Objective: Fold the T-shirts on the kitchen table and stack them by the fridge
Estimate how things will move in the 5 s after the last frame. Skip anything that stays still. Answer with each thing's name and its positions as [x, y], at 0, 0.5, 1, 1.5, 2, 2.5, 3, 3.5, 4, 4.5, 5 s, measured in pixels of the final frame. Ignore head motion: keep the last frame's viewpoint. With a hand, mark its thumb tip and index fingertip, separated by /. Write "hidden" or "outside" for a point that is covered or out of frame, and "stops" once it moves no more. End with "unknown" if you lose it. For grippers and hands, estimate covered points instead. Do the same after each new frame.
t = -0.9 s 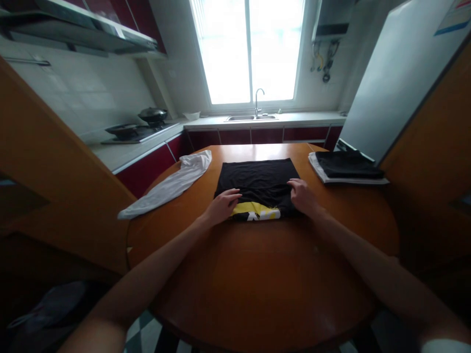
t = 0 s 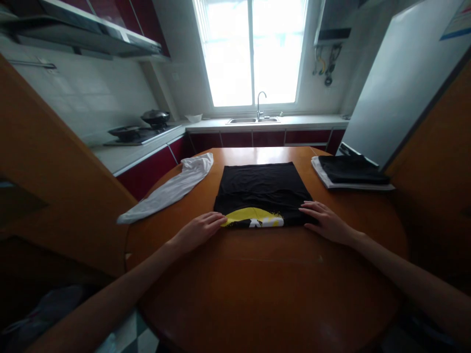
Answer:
black T-shirt with yellow and white print: [261, 194] [261, 212] [262, 217] [263, 217] [262, 215] [262, 214] [262, 215] [261, 213] [261, 217] stops
left hand: [218, 226]/[229, 222] [204, 249]/[216, 251] [234, 201]/[232, 206] [235, 210]/[231, 212] [235, 206]/[233, 207] [252, 231]/[256, 214] [238, 221]/[240, 205] [268, 255]/[273, 228] [229, 257]/[240, 232] [202, 255]/[220, 247] [200, 251]/[220, 244]
right hand: [305, 224]/[298, 211] [312, 249]/[313, 258] [288, 200]/[292, 208] [287, 209]/[291, 214] [287, 204]/[290, 206] [271, 227]/[271, 211] [291, 219]/[292, 205] [269, 248]/[265, 223] [292, 251]/[289, 224] [315, 261]/[298, 248] [323, 253]/[305, 247]

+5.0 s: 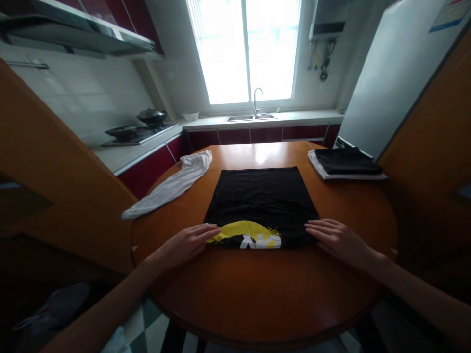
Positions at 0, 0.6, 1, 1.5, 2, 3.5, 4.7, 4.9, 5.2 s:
black T-shirt with yellow and white print: [261, 207] [261, 221] [262, 224] [262, 223] [262, 222] [262, 222] [262, 207] stops
left hand: [203, 240]/[222, 233] [190, 241]/[197, 244] [219, 203]/[218, 205] [219, 203]/[216, 206] [260, 213]/[259, 199] [259, 232]/[259, 210] [244, 229]/[250, 209] [255, 208]/[257, 195] [264, 199]/[264, 189]
right hand: [319, 238]/[302, 233] [335, 222]/[331, 229] [296, 195]/[298, 196] [293, 193]/[295, 195] [264, 208]/[263, 195] [267, 213]/[264, 198] [279, 214]/[279, 200] [273, 206]/[274, 194] [265, 199]/[264, 188]

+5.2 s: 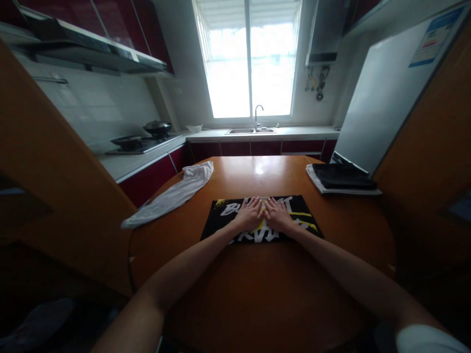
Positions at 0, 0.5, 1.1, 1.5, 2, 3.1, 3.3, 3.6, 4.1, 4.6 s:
black T-shirt with yellow and white print: [261, 220] [259, 219] [260, 219] [260, 218] [260, 218] [248, 220] [250, 218] [234, 213] [231, 219] [231, 220]
left hand: [264, 211]/[264, 201] [250, 208]/[247, 199] [251, 210]/[251, 200] [269, 225]/[273, 216] [270, 224]/[273, 215] [268, 211]/[267, 203] [260, 202]/[259, 194] [237, 194]/[235, 186] [220, 209]/[220, 201] [220, 219]/[221, 200]
right hand: [264, 211]/[264, 200] [284, 204]/[286, 195] [302, 200]/[303, 195] [299, 206]/[304, 208] [296, 202]/[294, 195] [276, 209]/[269, 199] [275, 204]/[269, 200] [252, 235]/[247, 211] [259, 240]/[241, 223] [258, 239]/[240, 230]

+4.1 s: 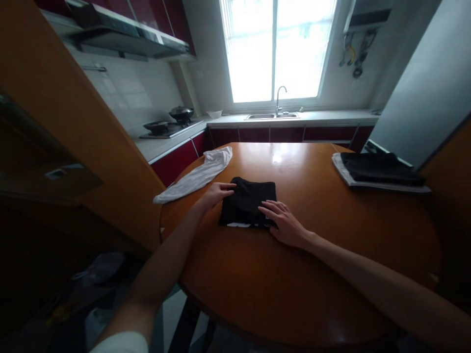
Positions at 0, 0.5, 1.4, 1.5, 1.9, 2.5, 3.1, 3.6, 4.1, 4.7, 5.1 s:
black T-shirt with yellow and white print: [248, 203] [248, 204] [250, 204] [250, 204] [249, 208] [253, 207] [250, 207] [250, 206] [250, 205] [305, 147] [374, 143]
left hand: [237, 192]/[237, 185] [237, 202]/[239, 184] [251, 195]/[250, 186] [251, 196]/[250, 186] [251, 197]/[250, 185] [251, 197]/[250, 186] [249, 194]/[248, 184] [242, 186]/[235, 186] [241, 188]/[240, 185] [289, 141]/[287, 131] [354, 132]/[354, 122]
right hand: [275, 227]/[258, 208] [274, 225]/[256, 214] [273, 233]/[251, 221] [272, 237]/[253, 222] [253, 202]/[252, 189] [267, 185]/[275, 178] [258, 217]/[261, 200] [274, 190]/[274, 195] [264, 188]/[271, 189] [329, 141]/[329, 140] [402, 127]/[405, 127]

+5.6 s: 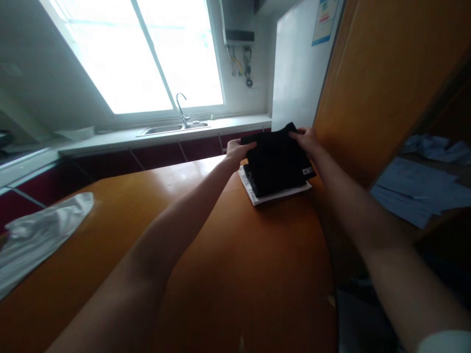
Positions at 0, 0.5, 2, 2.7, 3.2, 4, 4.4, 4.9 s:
black T-shirt with yellow and white print: [279, 161] [272, 174] [269, 178] stops
white T-shirt: [33, 240] [33, 240] [33, 240] [33, 240] outside [156, 262] [154, 273] [115, 268]
left hand: [258, 144]/[253, 142] [253, 164]/[246, 158] [164, 237]/[164, 223] [85, 266]/[78, 255] [77, 273]/[76, 269] unknown
right hand: [287, 133]/[290, 135] [279, 159]/[283, 156] [190, 222]/[196, 211] [194, 229]/[198, 220] [195, 229]/[199, 221] [195, 219]/[196, 211] [198, 217]/[199, 217] [173, 274]/[175, 275]

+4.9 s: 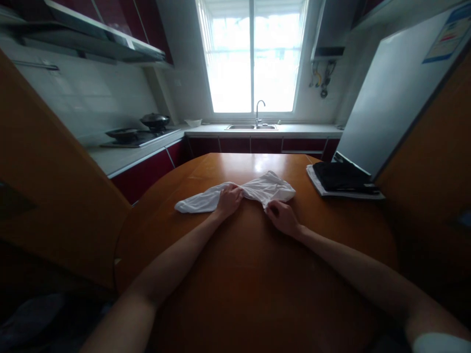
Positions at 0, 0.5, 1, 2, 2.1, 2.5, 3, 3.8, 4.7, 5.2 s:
white T-shirt: [247, 191] [246, 194] [251, 198] [260, 200] [264, 201] [265, 201] [264, 199] [270, 207] [272, 221] [270, 220]
left hand: [241, 194]/[244, 192] [269, 224]/[276, 220] [272, 240]/[287, 247] [280, 243]/[289, 237] [277, 235]/[284, 238] [255, 213]/[264, 217] [231, 192]/[235, 194] [271, 222]/[274, 223] [258, 211]/[257, 216] [248, 191]/[253, 190]
right hand: [269, 209]/[268, 210] [270, 205]/[264, 205] [287, 193]/[281, 192] [293, 185]/[293, 188] [299, 183]/[300, 185] [306, 182]/[307, 181] [308, 182]/[309, 179] [306, 183]/[306, 178] [306, 183]/[309, 186] [306, 181]/[308, 186]

